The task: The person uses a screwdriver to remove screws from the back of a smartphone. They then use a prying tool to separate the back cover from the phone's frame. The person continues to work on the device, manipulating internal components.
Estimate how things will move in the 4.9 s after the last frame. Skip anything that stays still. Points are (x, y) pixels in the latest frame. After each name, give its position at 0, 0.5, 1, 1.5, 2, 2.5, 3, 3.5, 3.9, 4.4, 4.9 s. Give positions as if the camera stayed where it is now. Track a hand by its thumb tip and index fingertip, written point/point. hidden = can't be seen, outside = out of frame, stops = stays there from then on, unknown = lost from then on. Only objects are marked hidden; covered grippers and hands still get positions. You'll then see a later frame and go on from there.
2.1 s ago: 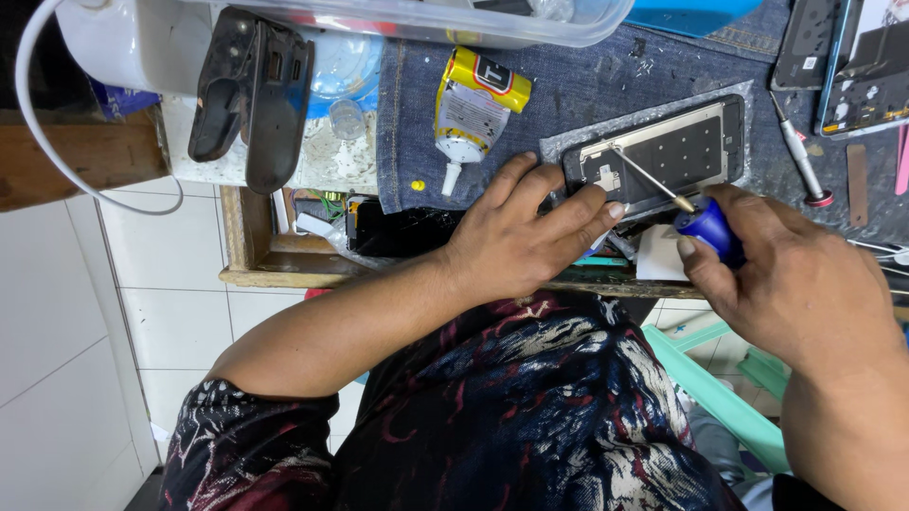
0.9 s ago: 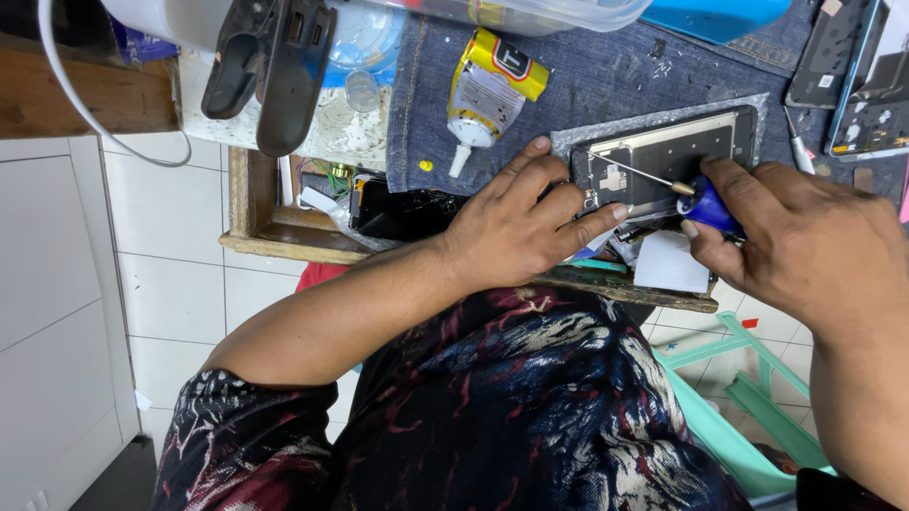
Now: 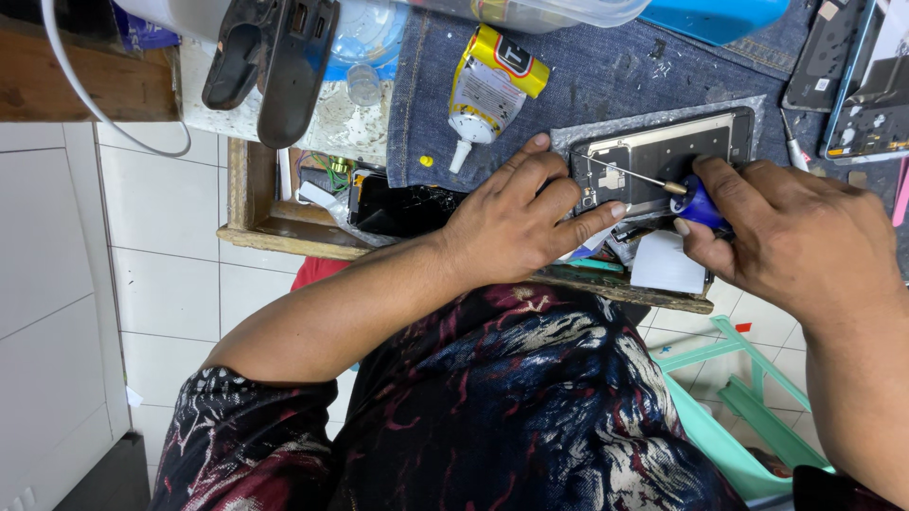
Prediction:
blue rotary tool with metal shaft: (699, 202) (691, 204) (687, 208) (703, 213) (715, 206) (697, 172) (691, 167) (682, 185) (704, 165) (687, 180) (686, 178)
right hand: (682, 231)/(708, 165) (672, 236)/(699, 166) (669, 238)/(695, 170) (680, 233)/(708, 173) (690, 228)/(721, 165) (686, 191)/(709, 135) (677, 193)/(702, 130) (669, 208)/(685, 145) (687, 189)/(720, 128) (677, 197)/(699, 138) (680, 201)/(700, 142)

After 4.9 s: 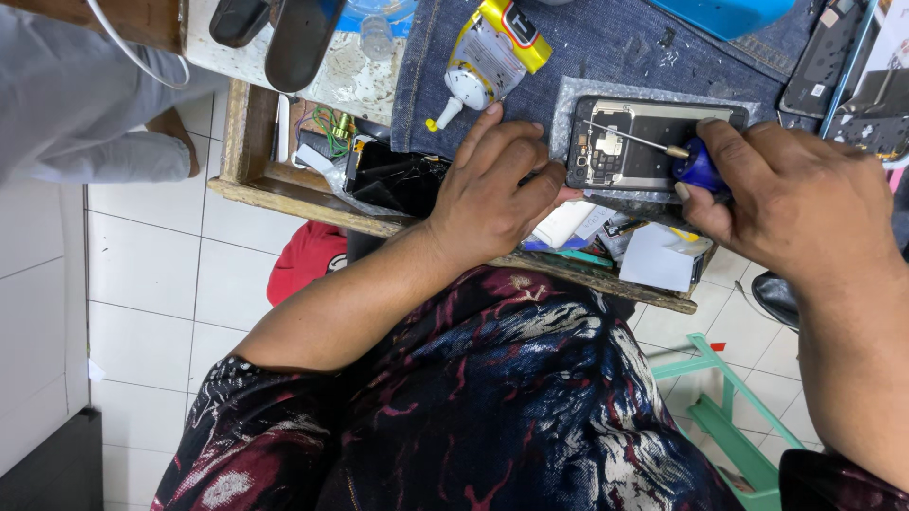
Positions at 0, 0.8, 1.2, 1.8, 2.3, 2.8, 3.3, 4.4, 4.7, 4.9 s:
blue rotary tool with metal shaft: (699, 165) (697, 184) (694, 195) (698, 193) (695, 190) (696, 176) (696, 171) (695, 192) stops
right hand: (690, 188)/(716, 128) (684, 211)/(706, 147) (685, 220)/(703, 156) (685, 219)/(709, 156) (682, 218)/(704, 151) (679, 199)/(708, 132) (681, 200)/(707, 134) (679, 217)/(699, 152) stops

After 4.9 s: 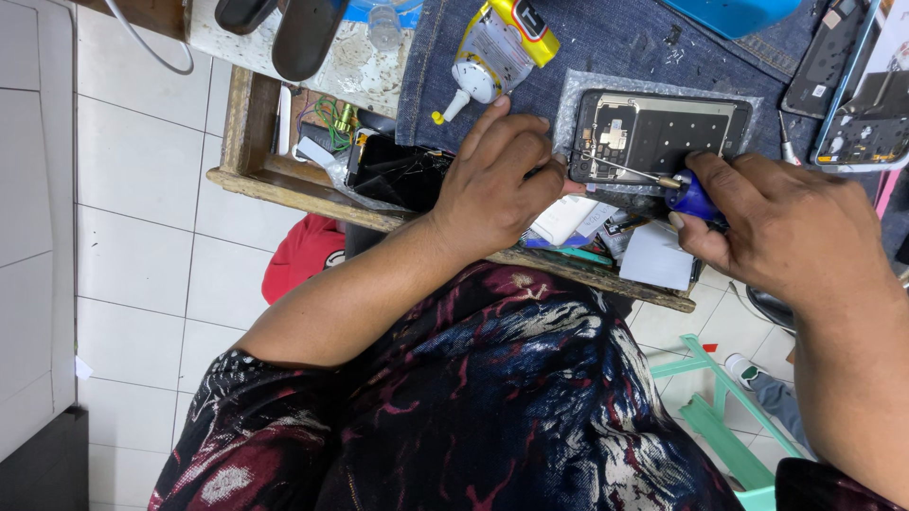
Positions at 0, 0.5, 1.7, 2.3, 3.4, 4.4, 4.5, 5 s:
blue rotary tool with metal shaft: (692, 196) (688, 204) (676, 219) (645, 257) (619, 266) (615, 265) (626, 274) (680, 239)
black opened smartphone frame: (660, 139) (659, 141) (657, 140) (669, 154) (672, 148) (673, 147) (675, 148) (685, 155)
bubble wrap sheet: (658, 136) (656, 138) (653, 136) (665, 154) (669, 149) (669, 148) (671, 150) (683, 157)
left hand: (577, 196)/(552, 179) (576, 195)/(549, 180) (573, 192)/(545, 173) (567, 202)/(591, 134) (583, 198)/(604, 127) (578, 209)/(604, 123) (575, 216)/(599, 127) (602, 208)/(625, 98)
right hand: (676, 222)/(698, 156) (674, 230)/(695, 166) (660, 245)/(681, 184) (633, 267)/(652, 236) (603, 269)/(627, 241) (598, 274)/(624, 239) (609, 282)/(633, 245) (664, 248)/(694, 221)

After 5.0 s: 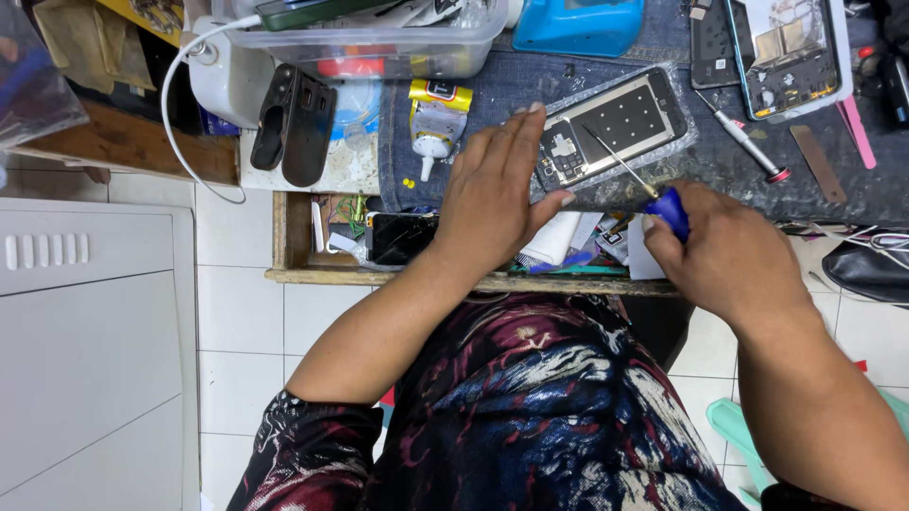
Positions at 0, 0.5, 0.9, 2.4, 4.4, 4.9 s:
blue rotary tool with metal shaft: (666, 212) (641, 219) (685, 253) hidden (756, 259) (752, 261)
black opened smartphone frame: (608, 129) (609, 128) (612, 130) (630, 126) stops
bubble wrap sheet: (608, 132) (610, 132) (615, 138) (651, 131) stops
left hand: (568, 201)/(537, 104) (566, 200)/(529, 110) (586, 241)/(617, 203) (373, 304)/(341, 324) outside outside
right hand: (652, 224)/(674, 192) (623, 235)/(638, 201) (669, 273)/(678, 220) unknown

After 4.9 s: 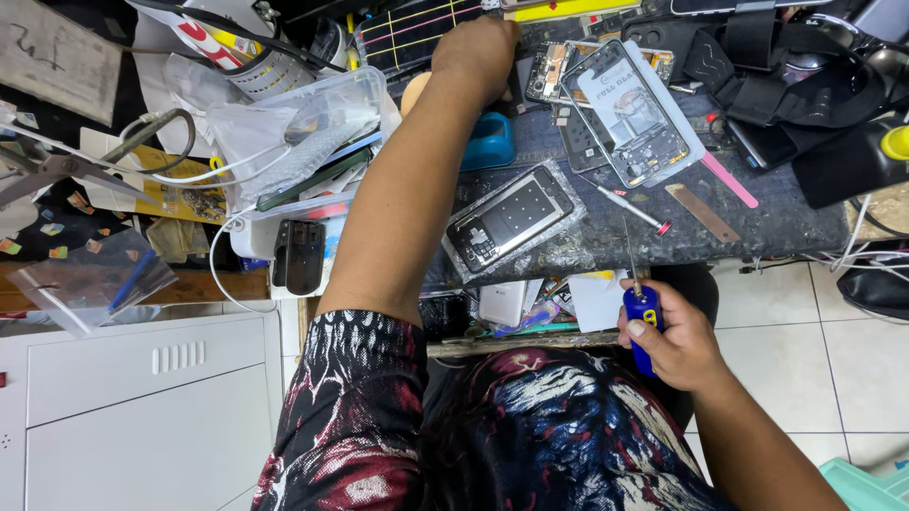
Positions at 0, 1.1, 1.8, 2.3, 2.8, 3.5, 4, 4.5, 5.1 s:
blue rotary tool with metal shaft: (642, 314) (643, 315) (643, 350) (626, 375) (610, 380) (623, 348) (585, 367) (568, 373) (599, 361)
dark gray phone back cover: hidden hidden (496, 210) (442, 306) (430, 335) (431, 351) (438, 356) (443, 349) (420, 354)
right hand: (618, 313)/(612, 272) (617, 310)/(610, 268) (634, 363)/(625, 316) (608, 388)/(619, 337) (591, 393)/(600, 340) (635, 368)/(603, 317) (599, 392)/(565, 337) (583, 397)/(556, 346) (605, 376)/(581, 331)

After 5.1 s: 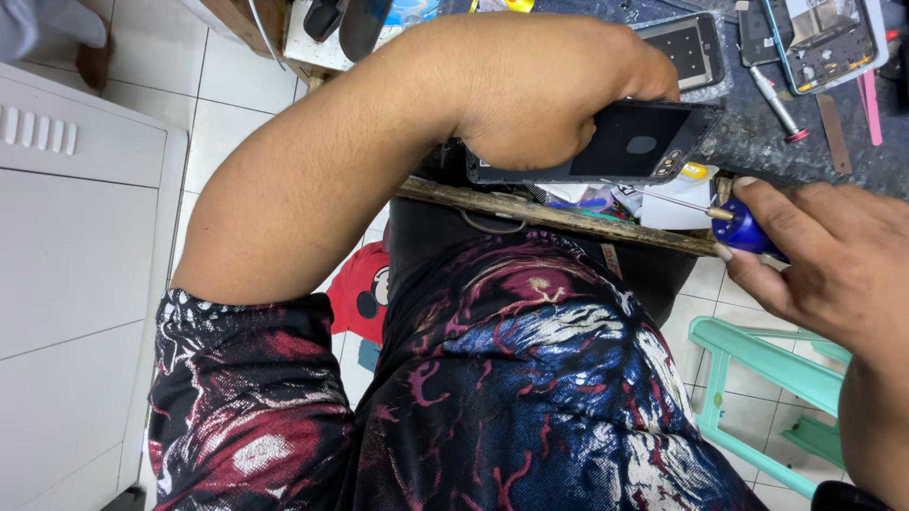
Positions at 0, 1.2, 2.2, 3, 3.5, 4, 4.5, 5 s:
blue rotary tool with metal shaft: (743, 227) (717, 221) (666, 220) (686, 202) (679, 202) (684, 200) (656, 214) (646, 217)
dark gray phone back cover: (594, 143) (603, 139) (623, 130) outside (525, 18) (546, 24) (527, 21) (539, 39)
left hand: (584, 127)/(652, 126) (588, 123)/(668, 120) (622, 125)/(675, 108) outside (533, 35)/outside (544, 55)/outside outside (403, 10)/outside
right hand: (731, 247)/(748, 187) (706, 247)/(721, 180) (653, 236)/(669, 179) (658, 216)/(694, 162) (651, 214)/(693, 158) (655, 212)/(700, 157) (630, 227)/(668, 169) (622, 229)/(657, 171)

